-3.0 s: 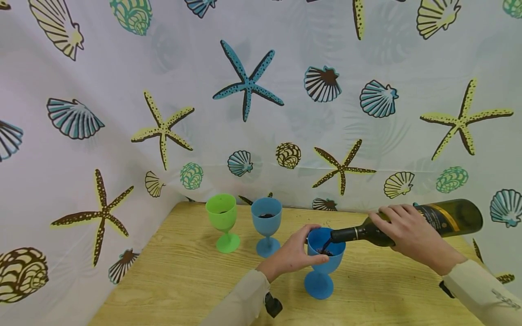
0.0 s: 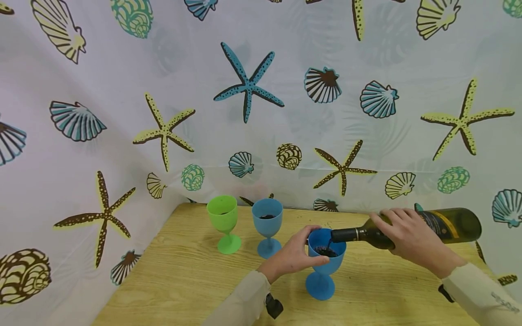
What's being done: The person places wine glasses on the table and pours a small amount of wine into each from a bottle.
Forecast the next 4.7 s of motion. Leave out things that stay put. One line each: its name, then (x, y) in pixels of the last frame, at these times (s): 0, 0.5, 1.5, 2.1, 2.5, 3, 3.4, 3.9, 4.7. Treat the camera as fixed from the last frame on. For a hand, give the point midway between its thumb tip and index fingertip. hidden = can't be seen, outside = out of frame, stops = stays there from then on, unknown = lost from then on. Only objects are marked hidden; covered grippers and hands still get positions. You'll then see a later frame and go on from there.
dark green wine bottle: (414, 229) (405, 244) (408, 253) (401, 242) (399, 230) (399, 228) (396, 223) stops
right hand: (352, 226) (351, 233) (358, 237) (363, 216) (370, 205) (372, 203) (370, 201) stops

